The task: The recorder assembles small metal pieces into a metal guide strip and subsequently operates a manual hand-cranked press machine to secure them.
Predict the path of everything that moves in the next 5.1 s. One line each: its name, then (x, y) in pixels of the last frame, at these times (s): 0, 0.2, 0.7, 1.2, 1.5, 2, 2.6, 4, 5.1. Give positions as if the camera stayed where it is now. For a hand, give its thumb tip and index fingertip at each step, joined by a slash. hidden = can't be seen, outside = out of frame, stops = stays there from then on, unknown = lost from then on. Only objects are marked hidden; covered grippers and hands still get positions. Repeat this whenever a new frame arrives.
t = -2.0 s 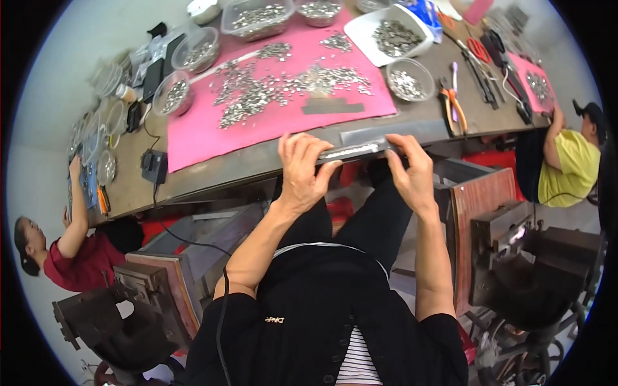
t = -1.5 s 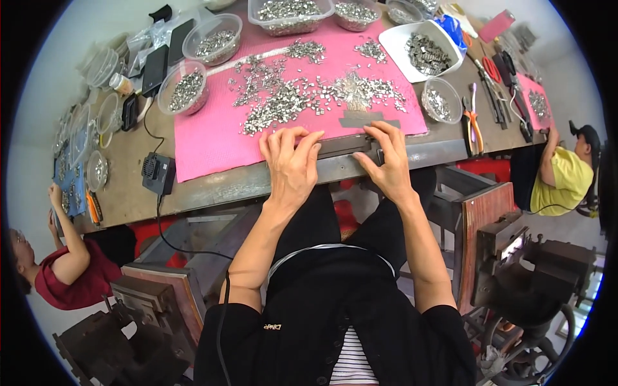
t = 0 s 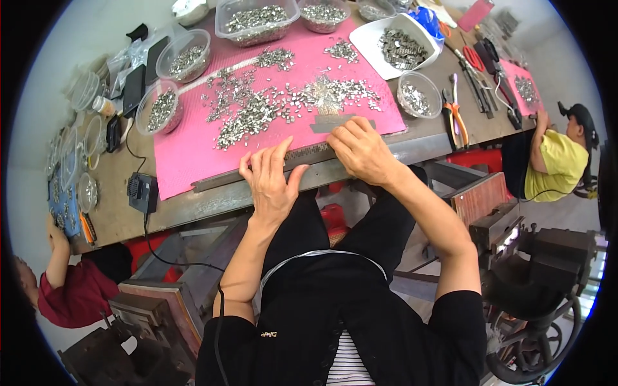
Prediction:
silver metal link band: (311, 151) (312, 149) (398, 48) hidden hidden hidden hidden hidden hidden
left hand: (304, 167)/(289, 138) (304, 167)/(288, 138) (321, 155)/(306, 121) (340, 135)/(342, 117) (340, 116)/(338, 111) (339, 116)/(338, 111) (314, 131)/(315, 128) (348, 110)/(345, 106) (313, 151)/(312, 145)
right hand: (337, 151)/(332, 140) (336, 150)/(334, 141) (398, 64)/(395, 54) (368, 135)/(358, 122) (362, 117)/(362, 113) (362, 118)/(362, 114) (361, 117)/(361, 113) (364, 122)/(367, 118) (344, 141)/(340, 136)

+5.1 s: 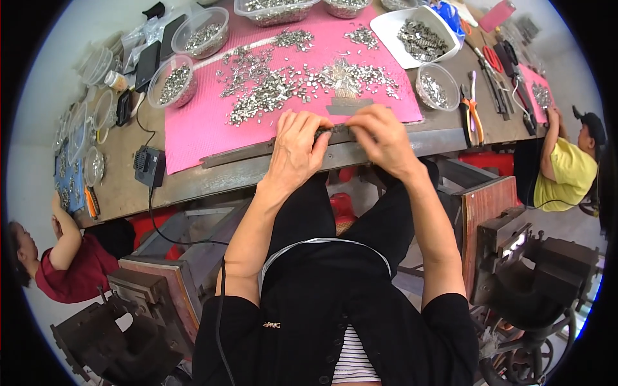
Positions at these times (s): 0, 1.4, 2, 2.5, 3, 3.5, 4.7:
long dark metal guide strip: (295, 143) (292, 143) (292, 143) (292, 143) (296, 142) (290, 145) (279, 147)
left hand: (327, 134)/(326, 127) (258, 121)/(256, 119) (284, 133)/(284, 130) (298, 140)/(296, 135) (293, 136)/(292, 129) (293, 131)/(273, 108) (252, 126)/(249, 123)
right hand: (359, 127)/(356, 120) (380, 106)/(379, 101) (372, 101)/(370, 96) (370, 106)/(370, 101) (352, 132)/(353, 128) (353, 132)/(352, 126) (295, 103)/(289, 101)

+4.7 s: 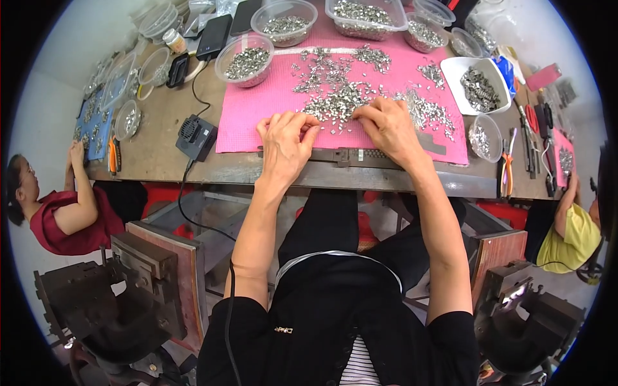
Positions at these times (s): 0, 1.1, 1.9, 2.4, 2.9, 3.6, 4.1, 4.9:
left hand: (316, 129)/(314, 124) (366, 156)/(365, 152) (333, 124)/(330, 119) (331, 122)/(329, 117) (329, 123)/(329, 119) (348, 139)/(349, 136) (369, 157)/(371, 151) (330, 132)/(328, 128)
right hand: (362, 119)/(358, 115) (378, 156)/(382, 152) (349, 127)/(349, 123) (349, 128)/(352, 125) (352, 128)/(352, 125) (382, 142)/(386, 140) (384, 163)/(386, 156) (343, 129)/(342, 124)

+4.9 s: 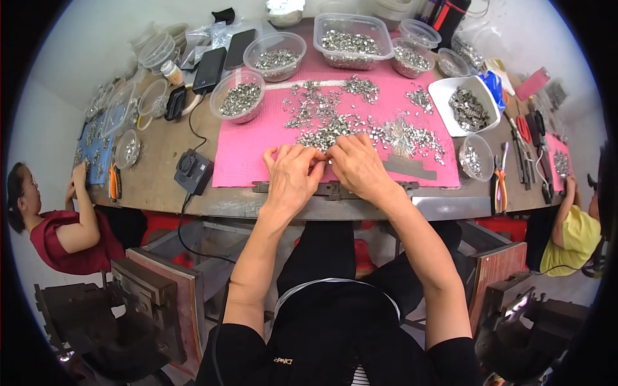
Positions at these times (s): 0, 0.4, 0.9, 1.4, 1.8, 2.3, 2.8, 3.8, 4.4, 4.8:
left hand: (322, 164)/(320, 160) (324, 163)/(325, 158) (329, 165)/(328, 161) (374, 187)/(374, 182) (373, 186)/(374, 181) (360, 152)/(359, 129) (342, 163)/(344, 156) (353, 159)/(350, 153) (358, 164)/(361, 159) (359, 168)/(363, 163)
right hand: (335, 160)/(334, 156) (374, 174)/(374, 171) (383, 189)/(382, 184) (397, 179)/(399, 174) (397, 180)/(398, 175) (373, 149)/(369, 131) (390, 163)/(385, 154) (374, 161)/(377, 158) (390, 167)/(391, 164) (389, 168)/(391, 164)

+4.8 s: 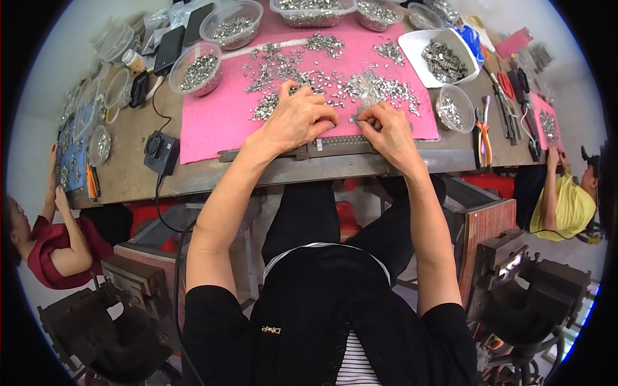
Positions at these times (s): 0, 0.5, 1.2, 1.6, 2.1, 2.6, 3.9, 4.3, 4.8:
left hand: (329, 126)/(333, 121) (329, 125)/(330, 118) (325, 120)/(323, 117) (314, 121)/(316, 119) (324, 139)/(319, 134) (319, 142)/(316, 135) (311, 163)/(294, 156) (310, 161)/(293, 153) (325, 116)/(321, 112)
right hand: (361, 123)/(362, 120) (363, 123)/(363, 118) (349, 133)/(350, 129) (341, 140)/(339, 133) (340, 125)/(339, 121) (340, 128)/(342, 123) (368, 158)/(380, 143) (369, 157)/(380, 140) (350, 124)/(355, 118)

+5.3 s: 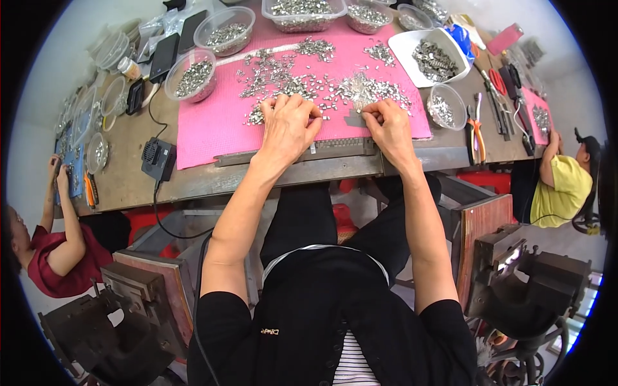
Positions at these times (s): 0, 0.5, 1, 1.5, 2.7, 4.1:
left hand: (319, 120)/(316, 115) (322, 119)/(320, 115) (330, 146)/(327, 139) (331, 145)/(329, 139) (316, 135)/(321, 123) (339, 139)/(336, 133)
right hand: (365, 115)/(367, 111) (361, 113)/(361, 108) (348, 141)/(348, 136) (353, 135)/(351, 125) (347, 109)/(342, 98) (354, 136)/(355, 133)

